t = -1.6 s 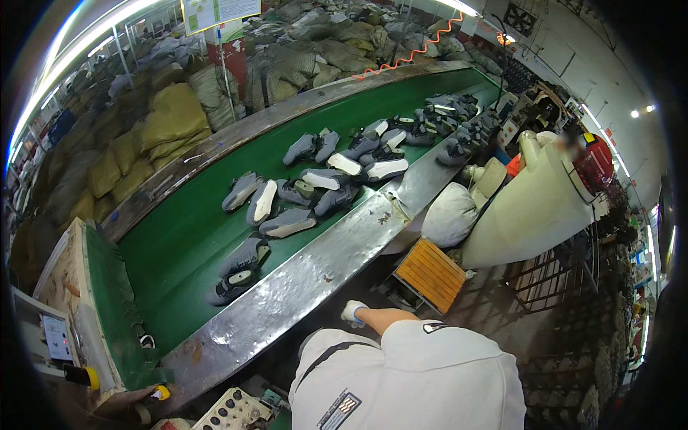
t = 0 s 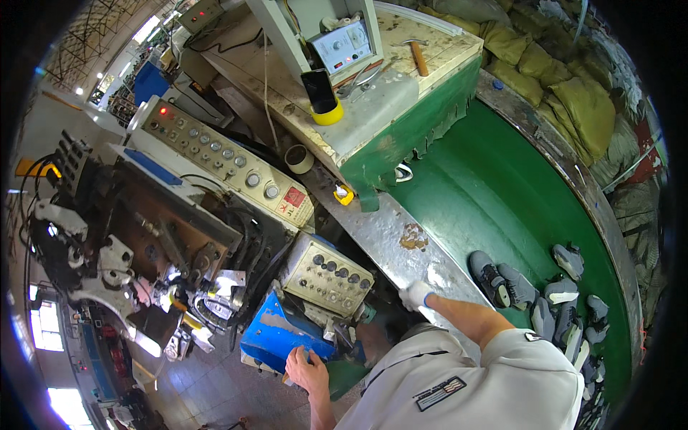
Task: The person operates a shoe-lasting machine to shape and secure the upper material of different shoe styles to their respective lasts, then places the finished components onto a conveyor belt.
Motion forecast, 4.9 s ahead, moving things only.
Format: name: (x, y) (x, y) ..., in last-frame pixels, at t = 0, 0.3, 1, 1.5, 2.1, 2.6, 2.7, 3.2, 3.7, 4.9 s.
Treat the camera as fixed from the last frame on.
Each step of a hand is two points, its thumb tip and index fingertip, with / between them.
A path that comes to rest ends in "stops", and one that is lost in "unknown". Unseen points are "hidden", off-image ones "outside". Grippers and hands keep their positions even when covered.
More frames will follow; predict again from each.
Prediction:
tan suede boot: (403, 172) (403, 181) (404, 210) (403, 238) (288, 326) (251, 329) (244, 330) (247, 324) (249, 324) (239, 339)
left hand: (311, 353)/(302, 349) (308, 357)/(305, 354) (308, 356)/(307, 354) (392, 289)/(384, 256) (243, 322)/(247, 316) (230, 339)/(227, 331) (224, 338)/(221, 330) (235, 336)/(248, 326) (235, 333)/(250, 323) (255, 342)/(232, 342)
right hand: (403, 294)/(408, 298) (409, 150)/(401, 151) (389, 173)/(388, 169) (421, 234)/(411, 232) (289, 314)/(287, 310) (247, 318)/(246, 311) (237, 317)/(237, 311) (240, 309)/(241, 312) (240, 309)/(243, 313) (322, 293)/(320, 288)

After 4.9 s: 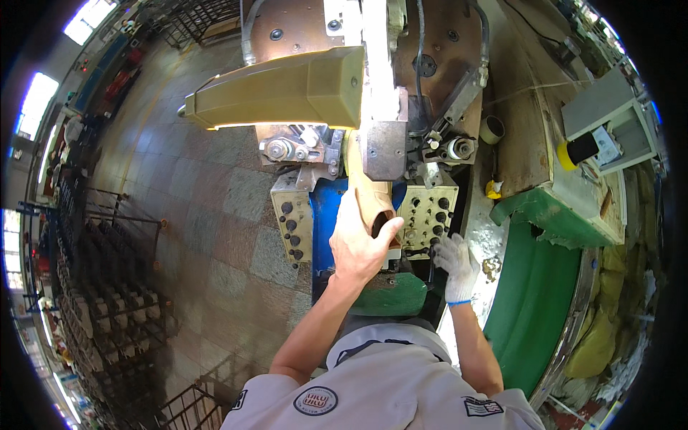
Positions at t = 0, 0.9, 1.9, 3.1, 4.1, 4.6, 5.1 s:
tan suede boot: (368, 193) (373, 176) (468, 285) (528, 296) (521, 308) stops
left hand: (398, 222)/(356, 188) (370, 215)/(348, 189) (416, 289)/(420, 279) (384, 272)/(381, 261) (388, 272)/(382, 267) (399, 275)/(393, 269) (404, 278)/(400, 270)
right hand: (465, 244)/(455, 235) (461, 267)/(454, 258) (526, 273)/(492, 240) (524, 274)/(534, 274) (521, 177)/(522, 167) (517, 185)/(520, 177) (540, 279)/(538, 268)

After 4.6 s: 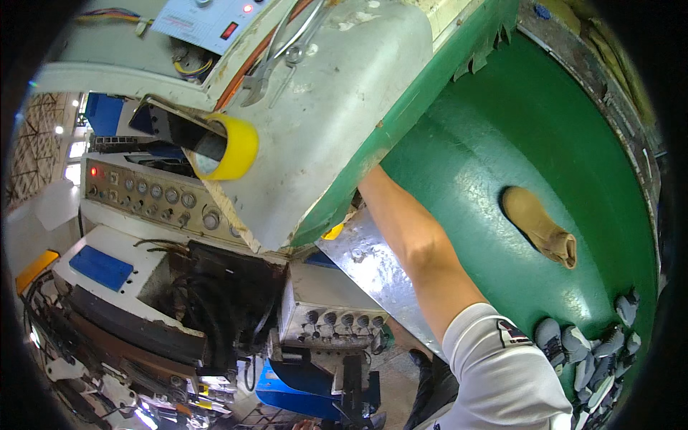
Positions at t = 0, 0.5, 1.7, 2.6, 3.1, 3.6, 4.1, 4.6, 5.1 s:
tan suede boot: hidden (502, 190) (288, 394) (264, 380) (269, 378) (265, 374) (245, 400) (243, 405) (243, 408)
left hand: (315, 427)/(308, 426) (318, 428)/(312, 425) (231, 405)/(237, 401) (245, 401)/(252, 389) (247, 398)/(262, 388) (247, 400)/(260, 389) outside/(243, 423) (265, 420)/(241, 421) (264, 417)/(243, 419)
right hand: (364, 128)/(354, 119) (516, 217)/(500, 192) (256, 407)/(258, 394) (233, 392)/(238, 386) (233, 392)/(242, 390) (245, 388)/(256, 390) (352, 364)/(350, 354) (364, 374)/(364, 367) (384, 373)/(382, 364)

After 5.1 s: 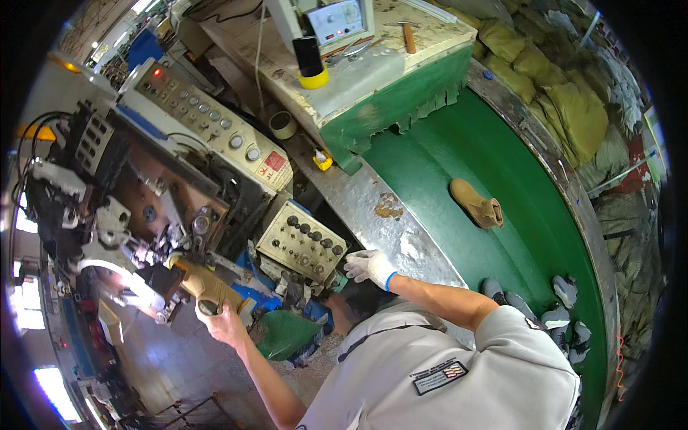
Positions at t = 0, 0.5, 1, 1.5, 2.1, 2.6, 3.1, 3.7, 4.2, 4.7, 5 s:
tan suede boot: (206, 287) (202, 283) (297, 282) (389, 267) (466, 230) stops
green fringed curtain flap: (396, 107) (396, 107) (396, 107) (396, 107) (396, 107) (351, 67) (383, 84) (405, 110) stops
left hand: (225, 301)/(202, 299) (221, 299)/(200, 296) (279, 322)/(291, 305) (372, 251)/(370, 245) (414, 154)/(422, 143) (344, 64)/(339, 63) (362, 95)/(361, 89) (360, 271)/(349, 264) (327, 274)/(312, 276) (336, 274)/(328, 269) (339, 275)/(329, 271)
right hand: (352, 257)/(348, 259) (316, 258)/(313, 258) (288, 257)/(250, 262) (396, 243)/(387, 236) (447, 229)/(449, 217) (426, 270)/(425, 260) (424, 271)/(423, 261) (412, 260)/(409, 256) (407, 263)/(406, 262) (414, 307)/(414, 306) (409, 318)/(409, 317)

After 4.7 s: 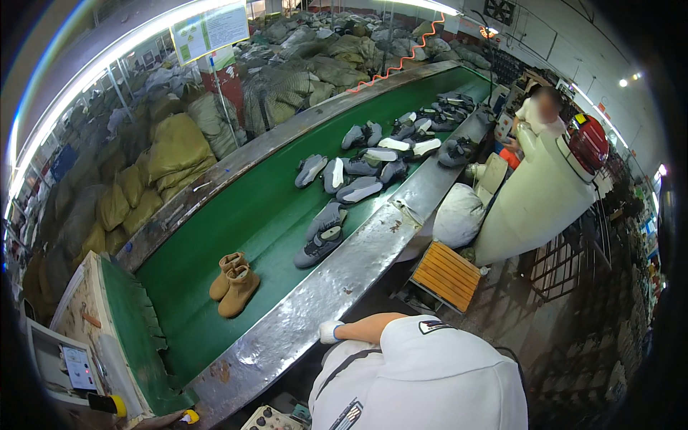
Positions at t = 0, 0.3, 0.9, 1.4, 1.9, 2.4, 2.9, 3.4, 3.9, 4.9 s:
left hand: (278, 428)/outside (280, 426)/outside (283, 418)/(285, 423) outside outside outside outside outside stops
right hand: (324, 340)/(326, 339) (339, 342)/(340, 340) (341, 340)/(343, 339) (307, 365)/(305, 363) outside outside outside unknown

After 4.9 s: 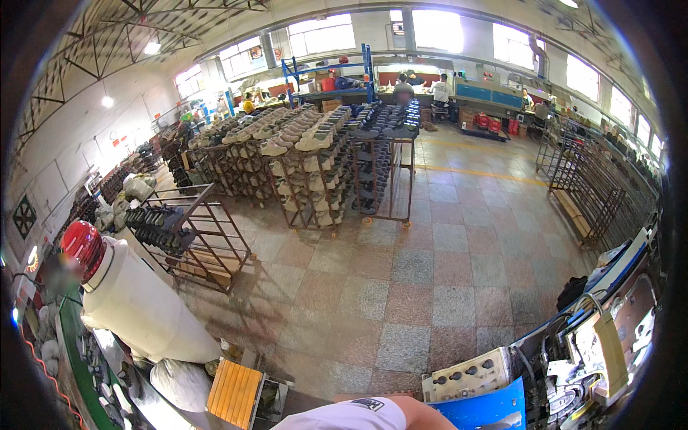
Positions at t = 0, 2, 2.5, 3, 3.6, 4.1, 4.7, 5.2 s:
left hand: outside outside outside outside outside (479, 429)/(476, 425) (479, 426)/(476, 421) outside

